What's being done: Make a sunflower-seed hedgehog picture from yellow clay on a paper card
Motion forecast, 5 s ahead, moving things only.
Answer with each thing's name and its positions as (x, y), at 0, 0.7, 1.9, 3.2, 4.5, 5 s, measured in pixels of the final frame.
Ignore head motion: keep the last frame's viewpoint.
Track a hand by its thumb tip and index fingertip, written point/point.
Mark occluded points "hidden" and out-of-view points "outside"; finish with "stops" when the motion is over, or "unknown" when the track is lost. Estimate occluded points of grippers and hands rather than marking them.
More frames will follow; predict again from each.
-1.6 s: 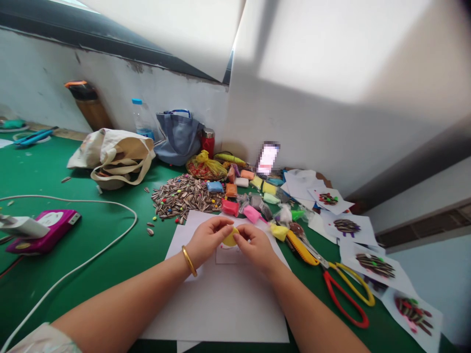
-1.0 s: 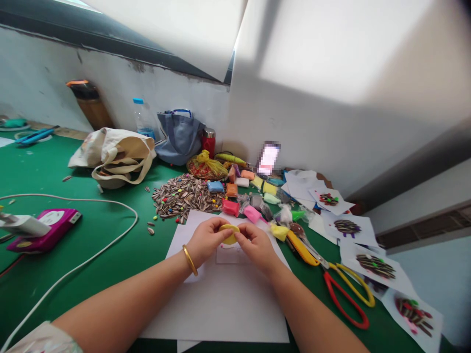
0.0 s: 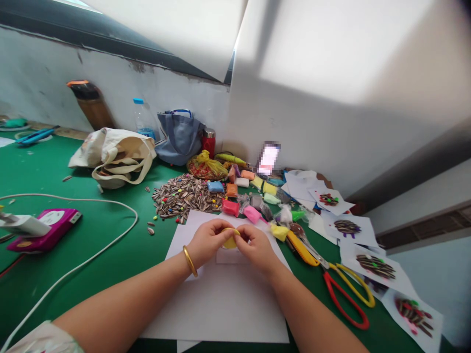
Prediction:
flattened yellow clay piece: (230, 239) (231, 235) (231, 232) (236, 233) (237, 231) (238, 229)
right hand: (234, 236)/(234, 239) (234, 236)/(234, 239) (233, 234)/(234, 235) (239, 231)/(237, 232) (236, 232)/(237, 232) (239, 230)/(237, 228)

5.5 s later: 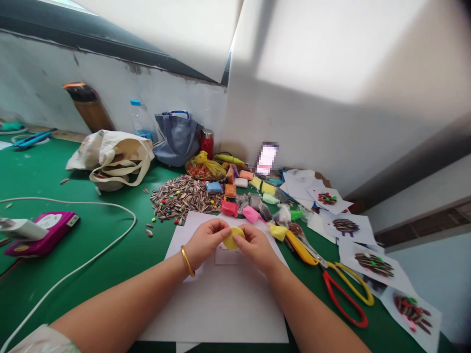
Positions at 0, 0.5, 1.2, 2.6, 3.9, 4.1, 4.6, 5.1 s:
flattened yellow clay piece: (233, 238) (234, 238) (236, 231) (236, 232) (227, 229) stops
left hand: (235, 230)/(229, 233) (236, 231)/(231, 234) (235, 230)/(232, 229) (233, 226)/(231, 228) (231, 225)/(229, 223) stops
right hand: (233, 236)/(234, 239) (235, 235)/(234, 237) (237, 230)/(237, 232) (234, 233)/(233, 230) (253, 245)/(246, 240) (310, 268)/(298, 252) (342, 290)/(334, 266) unknown

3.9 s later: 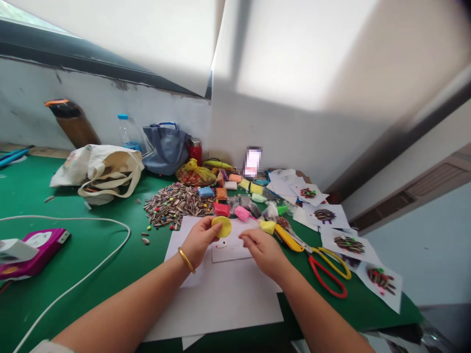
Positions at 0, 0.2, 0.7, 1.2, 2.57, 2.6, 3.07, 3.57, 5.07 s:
scissors with red and yellow handles: (319, 260) (319, 260) (314, 258) hidden (259, 263) (259, 263) (288, 265) (291, 260) (318, 268)
left hand: (225, 223)/(222, 222) (224, 222)/(222, 221) (226, 226)/(220, 222) (227, 227)/(223, 224) (231, 233)/(228, 230) (232, 234)/(228, 231) (232, 232)/(227, 231) (232, 232)/(227, 231) (230, 229)/(226, 220)
right hand: (246, 239)/(239, 236) (297, 254)/(286, 242) (326, 271)/(318, 251) unknown

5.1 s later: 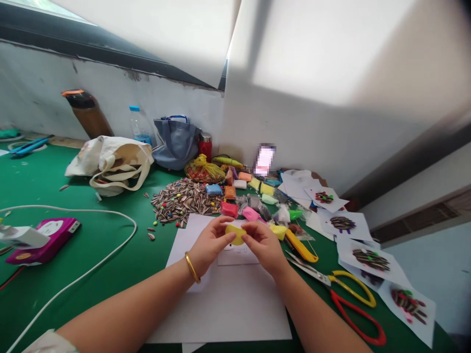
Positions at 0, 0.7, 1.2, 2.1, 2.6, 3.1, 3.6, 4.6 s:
flattened yellow clay piece: (235, 234) (239, 238) (237, 242) (239, 236) (239, 236) (242, 232) (239, 237) (242, 241)
left hand: (238, 233)/(234, 222) (236, 232)/(234, 229) (238, 236)/(237, 232) (237, 230)/(232, 226) (237, 233)/(233, 229) (232, 244)/(242, 225) (237, 239)/(235, 225) (226, 237)/(232, 234)
right hand: (241, 236)/(241, 229) (245, 235)/(245, 229) (243, 237)/(243, 234) (247, 230)/(247, 226) (249, 228)/(246, 225) (247, 230)/(246, 223) (243, 236)/(241, 229) (246, 239)/(244, 235)

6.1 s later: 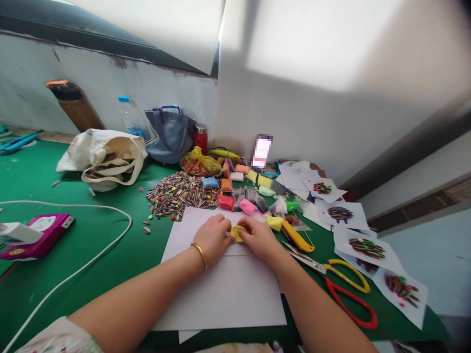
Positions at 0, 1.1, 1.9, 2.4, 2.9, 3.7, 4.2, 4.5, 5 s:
left hand: (232, 237)/(229, 233) (236, 237)/(232, 233) (243, 263)/(249, 238) (229, 252)/(233, 219) stops
right hand: (240, 231)/(237, 228) (251, 224)/(244, 220) (250, 232)/(246, 233) (251, 231)/(247, 230) (247, 238)/(251, 238) (235, 241)/(245, 236) (230, 240)/(241, 236) (238, 235)/(237, 234) (239, 252)/(229, 244)

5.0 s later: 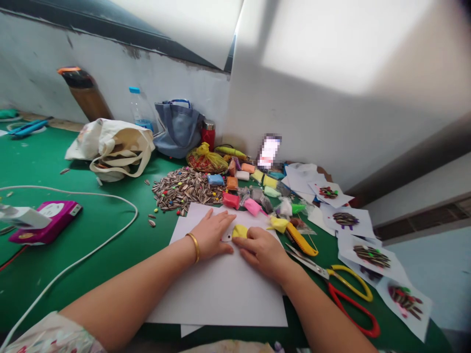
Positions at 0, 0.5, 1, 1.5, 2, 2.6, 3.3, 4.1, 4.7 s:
left hand: (234, 250)/(238, 218) (234, 250)/(238, 218) (233, 251)/(240, 219) (233, 254)/(241, 227) (233, 253)/(240, 230) (233, 251)/(242, 224) (233, 252)/(242, 228) stops
right hand: (242, 251)/(233, 242) (243, 248)/(233, 238) (249, 233)/(242, 226) (250, 232)/(239, 227) (255, 234)/(243, 229) (255, 234)/(242, 224) (260, 242)/(245, 231) (263, 254)/(248, 237) (252, 265)/(247, 241)

